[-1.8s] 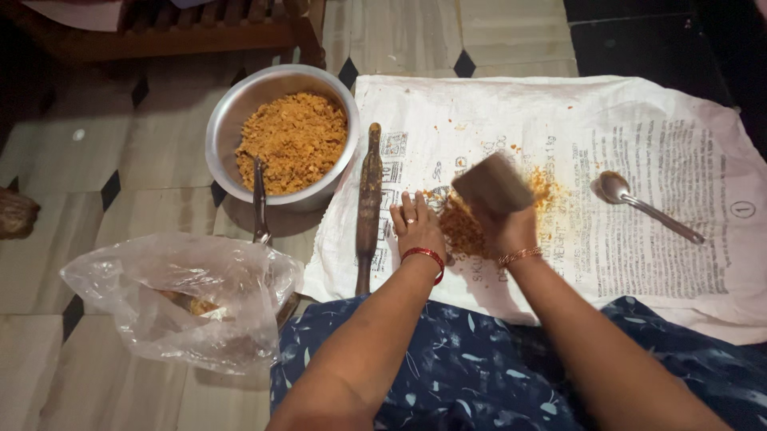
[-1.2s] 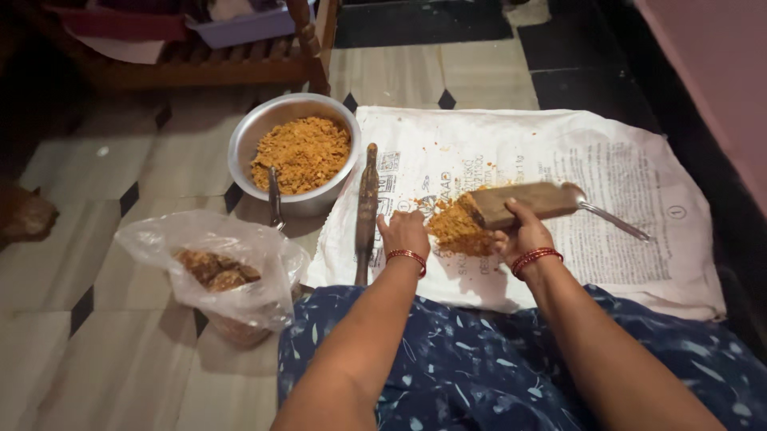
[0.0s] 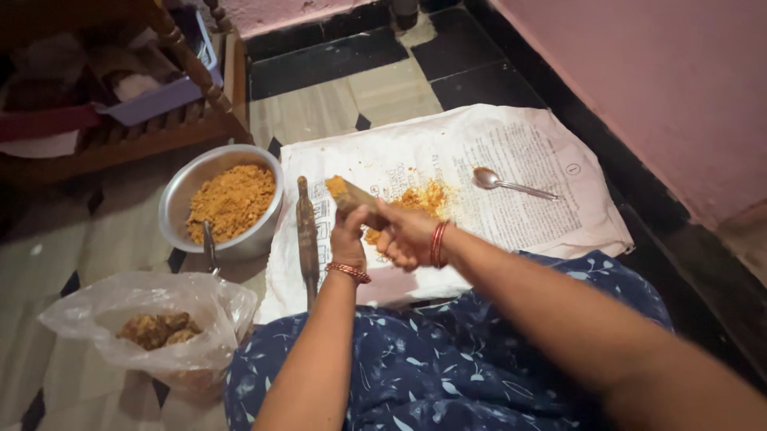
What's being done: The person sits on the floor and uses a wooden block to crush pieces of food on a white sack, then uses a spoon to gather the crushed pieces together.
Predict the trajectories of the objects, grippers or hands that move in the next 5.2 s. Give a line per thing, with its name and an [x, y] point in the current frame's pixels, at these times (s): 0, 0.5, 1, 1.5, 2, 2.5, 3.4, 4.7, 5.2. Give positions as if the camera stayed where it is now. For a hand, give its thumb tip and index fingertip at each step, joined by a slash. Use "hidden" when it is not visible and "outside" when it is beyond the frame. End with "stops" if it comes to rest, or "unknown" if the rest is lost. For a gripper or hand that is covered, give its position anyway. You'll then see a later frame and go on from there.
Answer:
rectangular wooden block: [358, 204] [340, 221] [355, 233] [365, 236] [359, 235] [358, 227] [363, 231] [354, 224] [363, 227]
small steel spoon: [513, 186] [511, 186] [509, 187] [497, 185] [405, 188] [390, 197] [395, 192] [407, 202] [398, 198]
left hand: [366, 211]/[361, 203] [297, 195]/[327, 177] [309, 215]/[333, 205] [349, 205]/[360, 209] [352, 194]/[362, 203] [359, 193]/[364, 207] [357, 197]/[364, 203] [364, 195]/[357, 213] [358, 193]/[361, 216]
right hand: [383, 201]/[388, 247] [446, 145]/[451, 148] [497, 181]/[505, 178] [495, 178]/[497, 178] [389, 211]/[386, 184] [380, 228]/[380, 202] [387, 226]/[387, 194] [383, 224]/[386, 205] [382, 226]/[387, 196]

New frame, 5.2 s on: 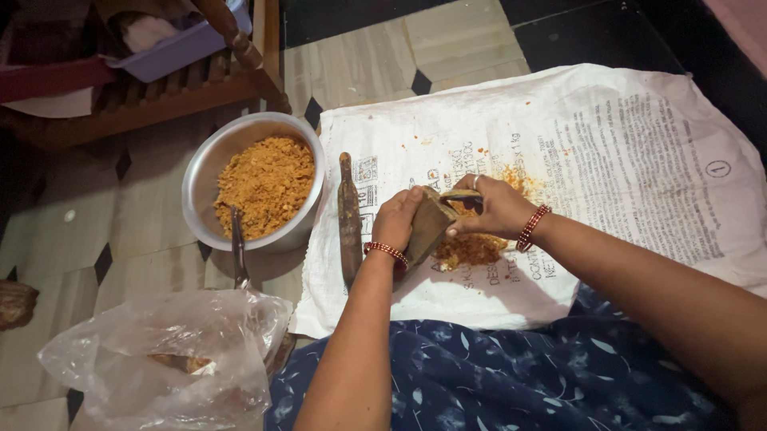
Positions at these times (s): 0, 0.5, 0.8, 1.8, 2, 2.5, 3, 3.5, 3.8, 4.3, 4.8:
rectangular wooden block: [423, 233] [421, 234] [423, 235] [585, 205] [618, 218] stops
small steel spoon: [472, 200] [477, 210] [470, 197] [593, 172] [550, 167] [510, 196] [495, 184] [487, 192] [488, 195] [469, 215] [491, 243]
left hand: [418, 188]/[418, 214] [409, 188]/[417, 196] [418, 192]/[424, 205] [556, 197]/[570, 208] [526, 217]/[534, 226] [403, 212]/[419, 227] [429, 198]/[422, 213] [431, 196]/[430, 207] [431, 195]/[436, 206] [432, 195]/[440, 201] [425, 191]/[440, 196]
right hand: [450, 238]/[457, 195] [450, 233]/[462, 214] [448, 238]/[458, 204] [579, 150]/[573, 148] [546, 166]/[545, 172] [511, 206]/[516, 186] [504, 187]/[501, 175] [493, 198]/[493, 184] [488, 203]/[492, 193] [468, 217]/[472, 214] [475, 232]/[472, 232]

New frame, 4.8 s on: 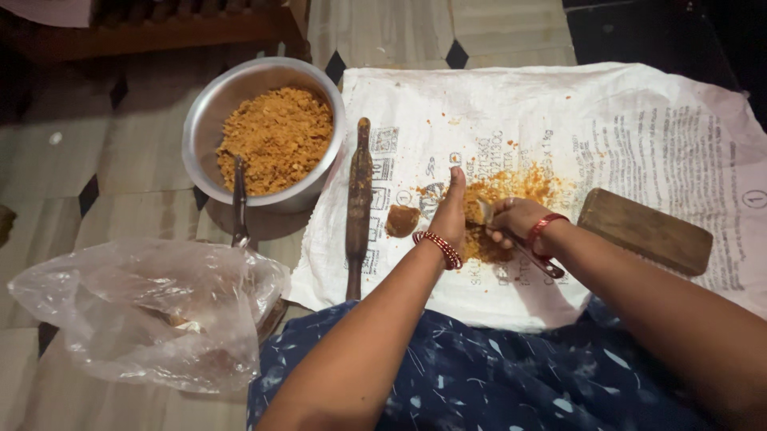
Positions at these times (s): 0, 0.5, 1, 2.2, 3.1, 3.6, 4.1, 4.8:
small steel spoon: [508, 235] [502, 187] [305, 124] [497, 140] [510, 231] [504, 226] [532, 207] [543, 202]
long steel serving spoon: [240, 200] [240, 200] [240, 200] [240, 200] [240, 200] [240, 200] [240, 200] [228, 167]
left hand: [453, 170]/[463, 179] [418, 184]/[438, 193] [433, 180]/[450, 191] [445, 177]/[452, 200] [426, 195]/[436, 216] [449, 203]/[424, 225] [323, 168]/[291, 152] [210, 169]/[208, 174]
right hand: [493, 221]/[490, 221] [489, 177]/[481, 178] [316, 131]/[297, 118] [499, 151]/[494, 141] [506, 229]/[503, 227] [498, 227]/[498, 226] [526, 219]/[541, 202] [538, 215]/[551, 196]

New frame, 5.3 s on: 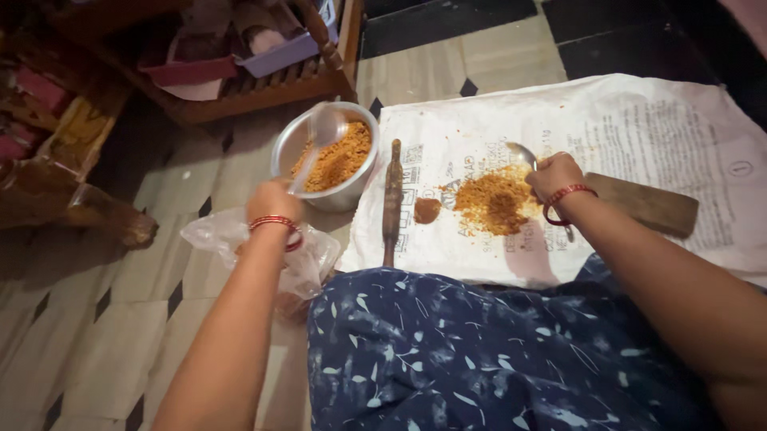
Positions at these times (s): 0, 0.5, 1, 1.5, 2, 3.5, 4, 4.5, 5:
small steel spoon: [537, 171] [532, 205] [537, 205] [528, 204] [518, 198] [517, 195] [513, 190] [483, 202] [522, 184]
long steel serving spoon: [309, 158] [427, 198] [446, 205] [453, 203] [462, 203] [449, 219] [449, 217] [449, 224] [444, 220]
left hand: [296, 198]/[294, 190] [413, 218]/[413, 222] [428, 228]/[427, 231] [435, 222]/[434, 226] [445, 223]/[445, 227] [432, 245]/[436, 233] [433, 244]/[440, 235] [434, 241]/[441, 240] [423, 244]/[432, 233]
right hand: [531, 179]/[536, 179] [528, 214]/[527, 222] [531, 212]/[534, 215] [523, 213]/[531, 212] [516, 210]/[522, 208] [519, 199]/[517, 202] [521, 197]/[516, 203] [492, 217]/[488, 205] [522, 200]/[522, 187]

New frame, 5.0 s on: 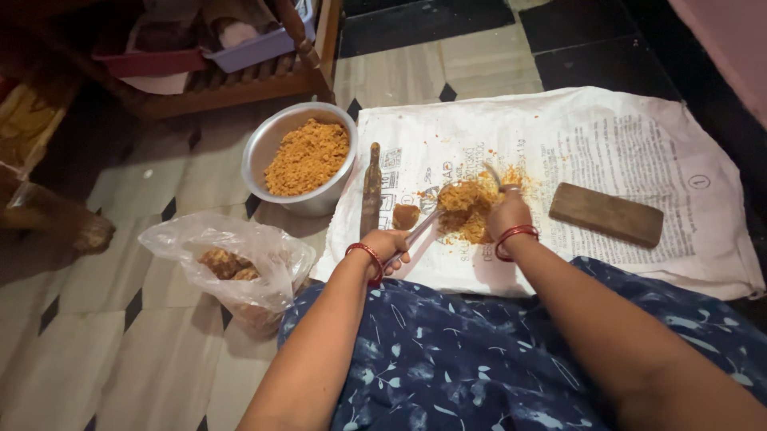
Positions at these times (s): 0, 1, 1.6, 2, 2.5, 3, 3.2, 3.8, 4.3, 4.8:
small steel spoon: [501, 188] [506, 195] [534, 194] [499, 191] [486, 208] [480, 205] [461, 211] [454, 199] [492, 195] [510, 208]
long steel serving spoon: [425, 223] [277, 171] [412, 182] [416, 200] [414, 204] [414, 204] [414, 205] [411, 197] [408, 199] [417, 207]
left hand: [405, 247]/[414, 235] [273, 190]/[271, 193] [395, 214]/[401, 199] [401, 229]/[408, 221] [401, 232]/[402, 228] [400, 235]/[402, 229] [401, 237]/[402, 230] [399, 229]/[400, 222] [396, 226]/[399, 221] [403, 232]/[408, 226]
right hand: [502, 203]/[501, 191] [502, 209]/[514, 199] [532, 210]/[538, 199] [506, 203]/[505, 194] [489, 219]/[491, 218] [485, 215]/[484, 216] [471, 220]/[473, 218] [469, 209]/[460, 198] [494, 209]/[491, 195] [522, 211]/[517, 208]

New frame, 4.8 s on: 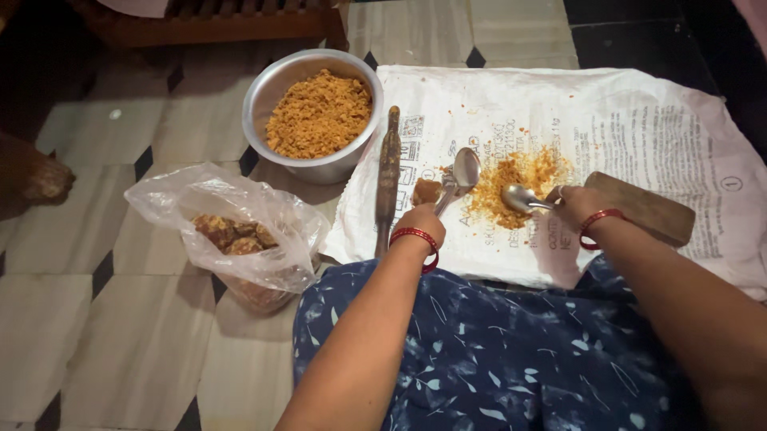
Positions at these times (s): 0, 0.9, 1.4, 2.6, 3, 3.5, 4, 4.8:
small steel spoon: [539, 204] [525, 213] [552, 217] [553, 196] [553, 192] [536, 198] [524, 200] [528, 184]
long steel serving spoon: [449, 194] [449, 196] [452, 203] [455, 212] [458, 209] [461, 213] [468, 214] [468, 221]
left hand: [432, 221]/[435, 214] [429, 224]/[436, 220] [429, 228]/[434, 224] [430, 247]/[436, 236] [433, 233]/[443, 239] [434, 226]/[439, 234] [442, 228]/[447, 236] [450, 237]/[451, 248]
right hand: [553, 208]/[546, 204] [543, 211]/[533, 208] [572, 208]/[564, 214] [571, 203]/[565, 195] [546, 201]/[557, 194] [536, 214]/[541, 204] [526, 219]/[523, 216] [539, 200]/[533, 193]

